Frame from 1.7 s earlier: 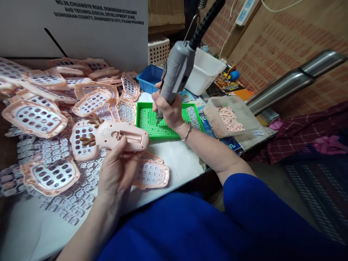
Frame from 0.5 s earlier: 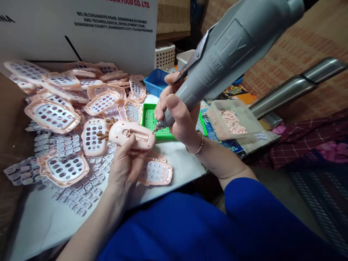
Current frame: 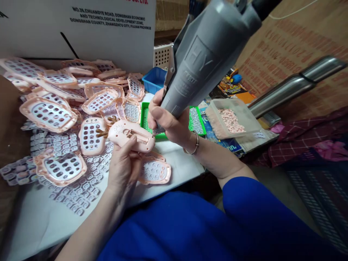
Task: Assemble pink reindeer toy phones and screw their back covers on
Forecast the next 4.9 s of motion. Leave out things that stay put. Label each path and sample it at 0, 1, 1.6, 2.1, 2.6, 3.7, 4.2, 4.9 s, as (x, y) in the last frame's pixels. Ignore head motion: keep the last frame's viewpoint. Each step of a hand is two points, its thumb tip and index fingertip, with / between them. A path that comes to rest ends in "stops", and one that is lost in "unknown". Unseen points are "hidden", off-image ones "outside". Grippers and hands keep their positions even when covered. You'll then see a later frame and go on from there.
gray electric screwdriver: (198, 62) (182, 80) (228, 57) hidden hidden (220, 75) stops
pink reindeer toy phone: (130, 136) (128, 136) (128, 136) (127, 136) (128, 136) outside hidden hidden
left hand: (137, 134)/(127, 127) (133, 133)/(126, 124) (134, 132)/(127, 126) (136, 132)/(127, 125) (134, 131)/(125, 128) outside/(32, 249) unknown
right hand: (141, 104)/(155, 102) (154, 91)/(161, 91) (158, 97)/(160, 81) unknown

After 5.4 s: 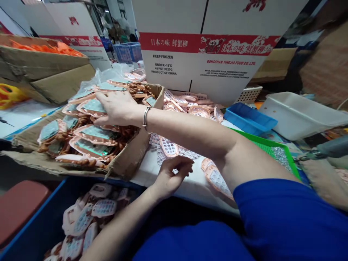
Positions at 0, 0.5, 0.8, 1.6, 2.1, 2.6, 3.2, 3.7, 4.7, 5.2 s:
pink antlered back cover with circuit board: (95, 107) (143, 152) (203, 168) (222, 179) (217, 180) (229, 186) (236, 204) (234, 200) (215, 183) (216, 174)
pink front shell with keypad: (217, 179) (217, 179) (217, 179) hidden hidden hidden hidden (223, 190) hidden hidden
left hand: (193, 165)/(194, 165) (148, 147)/(163, 151) (199, 165)/(195, 152) (201, 173)/(188, 160) (199, 173)/(188, 162) (234, 194)/(227, 194) (223, 203)/(222, 181) (217, 201)/(222, 181) (205, 180)/(202, 167) (227, 180)/(215, 160)

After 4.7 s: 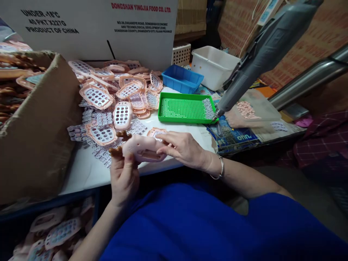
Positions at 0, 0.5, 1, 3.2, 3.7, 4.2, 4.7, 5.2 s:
gray electric screwdriver: (264, 54) (264, 54) (264, 54) (214, 51) (216, 58) (211, 61) (219, 35) (216, 39)
pink antlered back cover with circuit board: (144, 149) (145, 140) (160, 138) (172, 137) (175, 136) (175, 137) (177, 138) (177, 139)
left hand: (135, 150)/(132, 139) (153, 141)/(145, 126) (163, 128)/(159, 123) (179, 123)/(172, 123) (180, 125)/(175, 124) stops
right hand: (155, 151)/(152, 142) (158, 145)/(155, 145) (230, 55)/(213, 43) (169, 89)/(179, 99) (189, 74)/(191, 79) (187, 77)/(190, 79) (180, 70)/(180, 89) (167, 78)/(174, 95)

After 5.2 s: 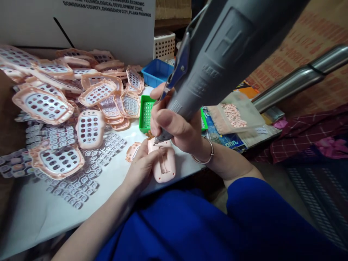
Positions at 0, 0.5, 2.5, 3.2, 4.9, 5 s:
pink antlered back cover with circuit board: (163, 160) (164, 160) (137, 132) (132, 132) (134, 130) (134, 129)
left hand: (167, 146)/(160, 140) (169, 147)/(161, 140) (142, 128)/(137, 123) (136, 131)/(129, 127) (138, 125)/(131, 120) (141, 125)/(133, 118)

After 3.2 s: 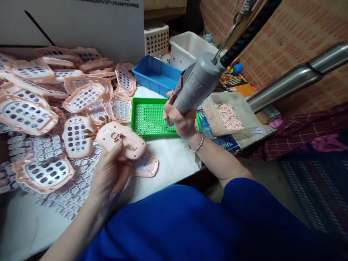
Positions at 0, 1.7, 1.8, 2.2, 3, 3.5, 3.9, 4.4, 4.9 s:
gray electric screwdriver: (195, 87) hidden hidden (250, 60) (202, 103) stops
pink antlered back cover with circuit board: (121, 141) (122, 140) (123, 139) (109, 142) (91, 187) (74, 192) (77, 192) (25, 244) (21, 253)
pink front shell with keypad: hidden hidden hidden hidden (91, 192) (77, 196) (78, 197) (9, 258) (24, 260)
left hand: (125, 139)/(118, 136) (127, 135)/(119, 129) (130, 134)/(121, 127) (101, 130)/(101, 135) (82, 176)/(101, 158) (89, 195)/(54, 190) (91, 197)/(55, 194) outside/(26, 208) outside/(16, 246)

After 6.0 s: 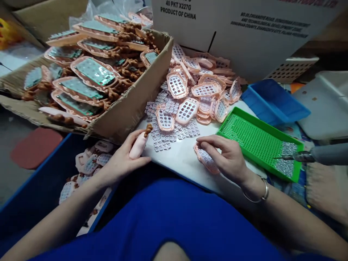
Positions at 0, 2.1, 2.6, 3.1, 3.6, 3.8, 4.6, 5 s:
pink antlered back cover with circuit board: (94, 72) (94, 72) (143, 99) (198, 129) (210, 158) (207, 155) (211, 151) (209, 151)
left hand: (153, 160)/(148, 132) (95, 110)/(107, 108) unknown
right hand: (200, 143)/(193, 142) (194, 127)/(187, 126) (205, 133)/(198, 134) (226, 124)/(213, 117) (222, 152)/(217, 140) (218, 150)/(213, 139) (204, 158)/(210, 138) (202, 162)/(210, 135)

